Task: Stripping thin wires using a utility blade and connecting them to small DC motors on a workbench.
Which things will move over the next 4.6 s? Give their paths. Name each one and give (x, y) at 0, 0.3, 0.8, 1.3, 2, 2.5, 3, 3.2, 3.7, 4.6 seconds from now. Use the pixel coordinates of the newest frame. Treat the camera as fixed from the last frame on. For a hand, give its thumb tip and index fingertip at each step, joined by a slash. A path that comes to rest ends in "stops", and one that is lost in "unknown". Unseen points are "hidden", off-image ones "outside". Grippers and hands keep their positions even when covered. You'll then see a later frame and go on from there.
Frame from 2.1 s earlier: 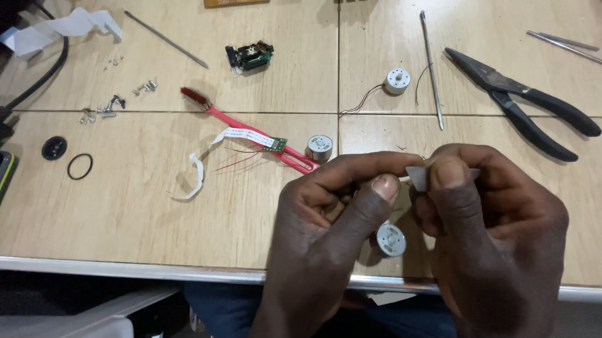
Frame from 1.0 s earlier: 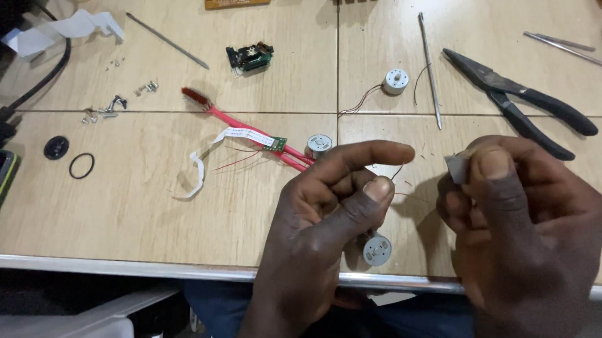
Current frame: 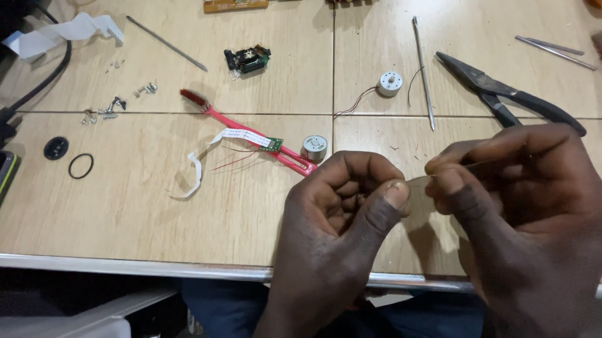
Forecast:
grey utility blade: (466, 169) (508, 162) (497, 180) (502, 178) (457, 180) (446, 173) (433, 174) (433, 172) (438, 172) (442, 174)
left hand: (404, 187)/(399, 182) (410, 191)/(400, 184) (408, 197)/(401, 194) (426, 191)/(422, 188) (409, 181)/(400, 174) (406, 189)/(414, 168) (394, 186)/(399, 167) (392, 187)/(395, 163) (388, 186)/(398, 160) (392, 190)/(407, 160)
right hand: (441, 168)/(480, 154) (476, 163)/(495, 132) (441, 176)/(441, 182) (450, 167)/(447, 169) (441, 189)/(438, 175) (437, 176)/(426, 172) (424, 170)/(414, 172) (423, 170)/(418, 165) (428, 164)/(425, 163) (437, 169)/(425, 168)

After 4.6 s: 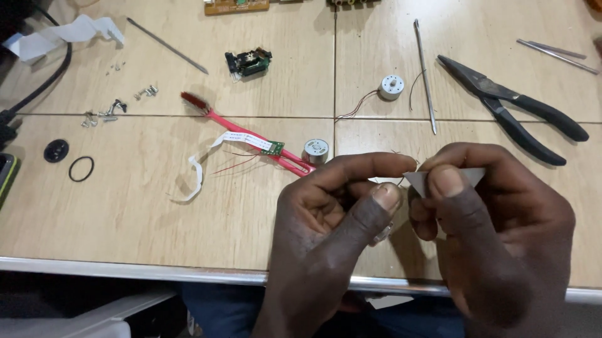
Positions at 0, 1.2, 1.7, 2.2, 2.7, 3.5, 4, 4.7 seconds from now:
grey utility blade: (444, 178) (496, 170) (466, 170) (453, 172) (463, 195) (449, 184) (443, 182) (482, 148)
small silver DC motor with thin wires: (381, 234) (384, 233) (394, 230) (392, 236) hidden hidden hidden hidden
left hand: (394, 195)/(409, 165) (396, 193)/(395, 168) (400, 192)/(406, 178) (401, 195)/(408, 186) (403, 188)/(416, 192) (408, 189)/(413, 179) (404, 190)/(413, 177) (399, 195)/(418, 175)
right hand: (438, 174)/(426, 172) (501, 156)/(486, 164) (472, 179)/(482, 175) (454, 186)/(459, 155) (438, 201)/(447, 185) (439, 189)/(434, 177) (439, 183)/(432, 175) (506, 153)/(503, 143)

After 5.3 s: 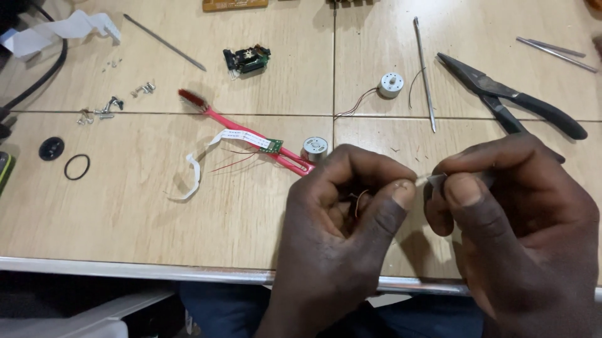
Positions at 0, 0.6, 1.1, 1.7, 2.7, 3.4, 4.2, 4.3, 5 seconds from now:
grey utility blade: (457, 178) (438, 179) (432, 179) (422, 179) (423, 178) (414, 175) (411, 176) (410, 176) (450, 154)
left hand: (409, 187)/(406, 182) (409, 190)/(397, 183) (401, 186)/(403, 173) (398, 183)/(405, 167) (385, 179)/(403, 164) (382, 180)/(401, 161) (378, 178)/(401, 161) (378, 179)/(401, 161) (374, 178)/(396, 163)
right hand: (454, 178)/(451, 169) (434, 182)/(428, 169) (428, 180)/(421, 167) (430, 177)/(428, 169) (434, 177)/(437, 172) (423, 168)/(425, 164) (423, 171)/(425, 165) (421, 169)/(421, 164) (470, 154)/(474, 152)

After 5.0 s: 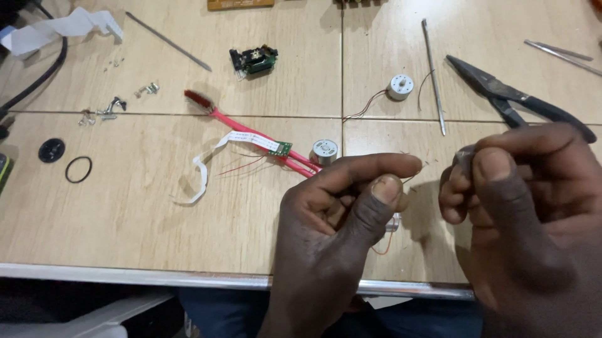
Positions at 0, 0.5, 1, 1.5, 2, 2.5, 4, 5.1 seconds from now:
grey utility blade: (468, 158) (498, 177) (492, 184) (486, 191) (482, 196) (464, 195) hidden hidden
small silver DC motor with thin wires: (392, 223) (389, 215) (377, 205) (379, 204) (379, 204) (379, 204) (382, 205) hidden
left hand: (392, 183)/(411, 166) (394, 180)/(409, 159) (347, 170)/(379, 146) (333, 206)/(324, 140) (259, 224)/(271, 194) (148, 242)/(164, 215) (353, 215)/(323, 187) (267, 151)/(266, 152)
right hand: (489, 158)/(491, 156) (480, 172)/(485, 171) (493, 165)/(485, 163) (477, 176)/(473, 188) (512, 161)/(517, 175) (481, 189)/(493, 209) (416, 186)/(405, 181) (396, 203)/(388, 203)

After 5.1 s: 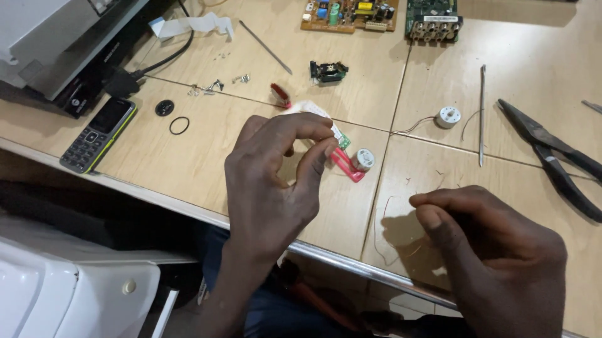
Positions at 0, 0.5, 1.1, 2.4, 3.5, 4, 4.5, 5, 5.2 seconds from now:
motor with green circuit board and white ribbon cable: (343, 142) (364, 177) (387, 217) (377, 210) (394, 202) (395, 206) (397, 211) (395, 204) (390, 201)
left hand: (331, 140)/(331, 139) (383, 178)/(375, 172) (406, 188)/(409, 188) (415, 195)/(415, 202) (425, 198)/(422, 199) (425, 201)/(420, 195) (428, 200)/(423, 197) (421, 202)/(424, 200) (422, 204)/(426, 201)
right hand: (423, 208)/(416, 209) (418, 213)/(412, 208) (418, 208)/(417, 204) (458, 204)/(463, 198) (442, 200)/(452, 194) (443, 200)/(437, 190) (437, 200)/(440, 197) (439, 197)/(439, 200) (438, 196)/(438, 202)

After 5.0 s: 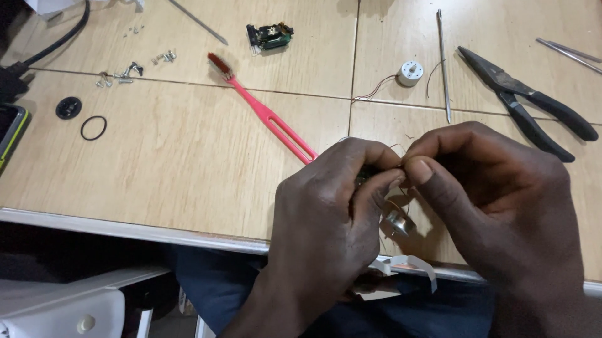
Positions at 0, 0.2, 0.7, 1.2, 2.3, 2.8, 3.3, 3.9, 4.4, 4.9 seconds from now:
motor with green circuit board and white ribbon cable: (363, 176) (357, 173) (356, 175) (354, 176) stops
left hand: (391, 172)/(394, 169) (393, 174)/(396, 170) (386, 173)/(389, 166) (382, 170)/(385, 167) (384, 173)/(386, 170) (382, 173)/(380, 178) (378, 172)/(377, 173) (374, 168)/(373, 172) (376, 167)/(374, 169) (374, 168)/(380, 167)
right hand: (409, 162)/(409, 165) (408, 162)/(408, 168) (404, 166)/(407, 157) (406, 166)/(406, 156) (402, 165)/(401, 159) (441, 150)/(457, 142) (404, 170)/(411, 152) (399, 170)/(405, 169) (406, 177)/(412, 162) (424, 165)/(411, 160)

